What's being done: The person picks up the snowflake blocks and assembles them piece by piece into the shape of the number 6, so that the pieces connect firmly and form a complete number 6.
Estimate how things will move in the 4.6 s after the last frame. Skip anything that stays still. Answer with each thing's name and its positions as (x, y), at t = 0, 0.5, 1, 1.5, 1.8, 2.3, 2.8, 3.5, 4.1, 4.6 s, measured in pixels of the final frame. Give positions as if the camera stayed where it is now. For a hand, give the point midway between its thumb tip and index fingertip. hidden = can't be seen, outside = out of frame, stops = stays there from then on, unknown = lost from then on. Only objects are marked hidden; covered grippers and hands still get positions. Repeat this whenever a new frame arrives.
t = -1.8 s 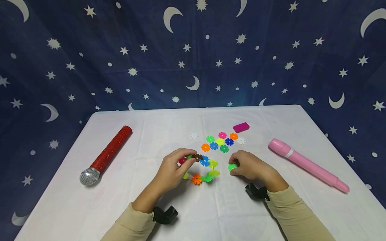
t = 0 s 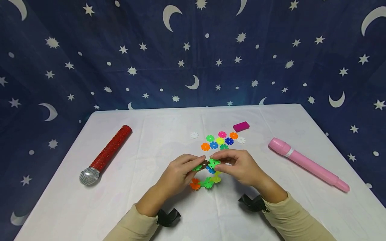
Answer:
light green snowflake block: (214, 163) (212, 162) (210, 161) (206, 163) (203, 165) stops
dark green snowflake block: (224, 147) (224, 147) (224, 147) (224, 147) (224, 147) (226, 153) (229, 157) (221, 158) (215, 160) (213, 161)
right hand: (215, 165) (214, 166) (215, 161) (228, 148) (228, 152) (229, 154) (229, 156) (224, 157) (218, 161) (217, 163)

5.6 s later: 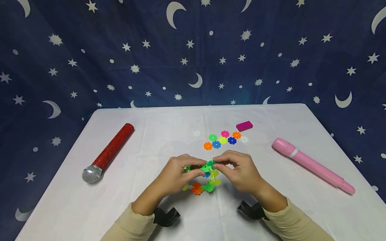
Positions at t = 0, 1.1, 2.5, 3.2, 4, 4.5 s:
multicolored snowflake block assembly: (203, 178) (203, 177) (200, 171) (201, 172) (201, 173) (203, 175)
light green snowflake block: (206, 168) (203, 167) (198, 158) (201, 162) stops
dark green snowflake block: (210, 164) (212, 165) (205, 156) (209, 161) stops
dark blue snowflake block: (232, 141) (232, 144) (225, 148) (219, 159) (217, 155) (218, 155)
left hand: (207, 170) (208, 170) (202, 159) (207, 164) stops
right hand: (215, 165) (234, 148) (226, 150) (221, 161) (219, 156) (219, 155)

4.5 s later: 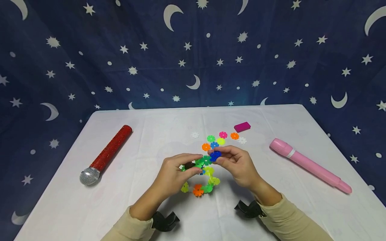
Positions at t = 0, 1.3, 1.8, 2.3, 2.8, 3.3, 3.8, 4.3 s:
multicolored snowflake block assembly: (201, 175) (199, 175) (198, 174) (196, 172) stops
light green snowflake block: (200, 163) (194, 159) (190, 159) (189, 158) hidden hidden hidden hidden
dark green snowflake block: (206, 160) (199, 156) (196, 155) (194, 155) (192, 157) (191, 158) stops
dark blue snowflake block: (215, 156) (207, 152) (204, 150) (202, 151) (200, 153) (200, 156) (201, 159) (201, 159)
white snowflake block: (242, 141) (241, 147) (239, 152) (234, 147) (219, 145) (211, 153) (210, 154) (208, 157)
left hand: (204, 165) (200, 157) (198, 156) (196, 155) (198, 157) (198, 159) (200, 160) (201, 162)
right hand: (217, 156) (238, 149) (241, 151) (235, 151) (223, 148) (215, 153) (214, 155) (212, 157)

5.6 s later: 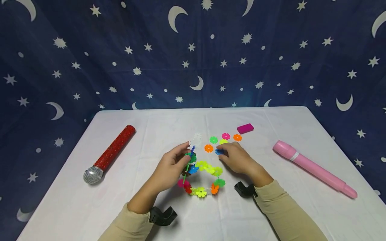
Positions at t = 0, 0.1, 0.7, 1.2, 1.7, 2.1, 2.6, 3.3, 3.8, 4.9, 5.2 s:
dark green snowflake block: (192, 158) (191, 158) (192, 161) (189, 159) (190, 160) (191, 163) (192, 165) (193, 166) (187, 163) (182, 163) (182, 163)
dark blue snowflake block: (193, 151) (192, 151) (193, 153) (193, 153) (195, 156) (198, 159) (199, 161) (199, 163) (189, 154) (186, 156) (188, 157)
white snowflake block: (191, 146) (190, 146) (192, 147) (193, 145) (196, 148) (204, 153) (206, 156) (205, 158) (192, 148) (186, 149) (189, 150)
light blue snowflake block: (219, 152) (219, 152) (224, 155) (220, 145) (218, 148) (216, 153) (218, 155) (214, 156) (200, 145) (196, 145) (198, 148)
orange snowflake block: (209, 148) (209, 148) (209, 148) (209, 148) (209, 148) (209, 148) (209, 148) (209, 148) (209, 148) (213, 157) (213, 160)
left hand: (192, 150) (191, 152) (193, 153) (195, 151) (198, 152) (202, 157) (203, 159) (204, 161) (192, 150) stops
right hand: (219, 153) (220, 153) (223, 156) (220, 148) (219, 148) (219, 155) (219, 156) (218, 156) (216, 152) (216, 158) (213, 161)

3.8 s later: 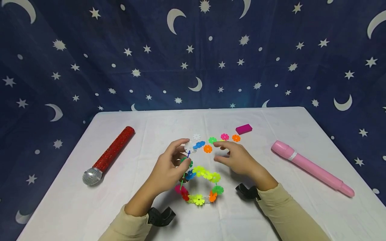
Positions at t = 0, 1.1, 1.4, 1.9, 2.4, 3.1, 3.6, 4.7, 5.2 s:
multicolored snowflake block assembly: (197, 178) (195, 177) (196, 179) (195, 180) (195, 182) (195, 183) (196, 182) (196, 187) (194, 186)
dark green snowflake block: (186, 163) (181, 163) (181, 163) (180, 164) (181, 166) (182, 168) (182, 168) (189, 174) (186, 173)
white snowflake block: (191, 148) (185, 149) (188, 150) (185, 152) (189, 154) (191, 157) (191, 158) (188, 156) (185, 156)
light blue snowflake block: (199, 145) (194, 146) (197, 148) (195, 149) (200, 154) (202, 156) (202, 158) (196, 153) (193, 152)
orange snowflake block: (208, 149) (212, 157) (212, 161) (218, 150) (215, 151) (214, 154) (211, 156) (206, 148) (201, 147)
neon yellow snowflake block: (222, 142) (222, 142) (222, 142) (222, 142) (222, 142) (222, 142) (222, 142) (223, 143) (223, 151)
left hand: (191, 150) (190, 151) (192, 153) (190, 153) (194, 155) (196, 157) (198, 158) (197, 155) (195, 152)
right hand: (215, 152) (215, 159) (212, 162) (217, 151) (218, 152) (217, 154) (214, 158) (226, 151) (225, 155)

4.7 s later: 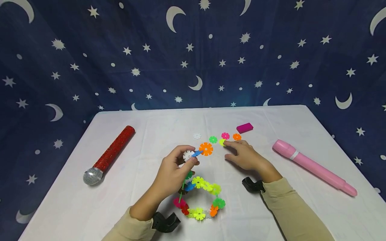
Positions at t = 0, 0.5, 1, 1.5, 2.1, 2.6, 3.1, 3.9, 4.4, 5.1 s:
white snowflake block: (188, 156) (185, 156) (182, 157) (181, 157) (180, 159) (179, 160) (179, 159) (182, 162) (181, 165) (178, 158)
light blue snowflake block: (197, 153) (193, 152) (190, 155) (189, 154) (189, 156) (188, 157) (188, 156) (191, 159) (192, 161) (185, 156)
orange snowflake block: (206, 149) (201, 147) (199, 149) (197, 148) (197, 149) (197, 151) (196, 150) (200, 155) (201, 156) (193, 151)
neon yellow snowflake block: (223, 143) (224, 151) (227, 156) (221, 144) (209, 152) (208, 153) (207, 152) (209, 151) (208, 153) (202, 146)
right hand: (227, 150) (226, 154) (227, 156) (223, 147) (213, 156) (212, 156) (211, 156) (216, 152) (214, 153) (234, 141)

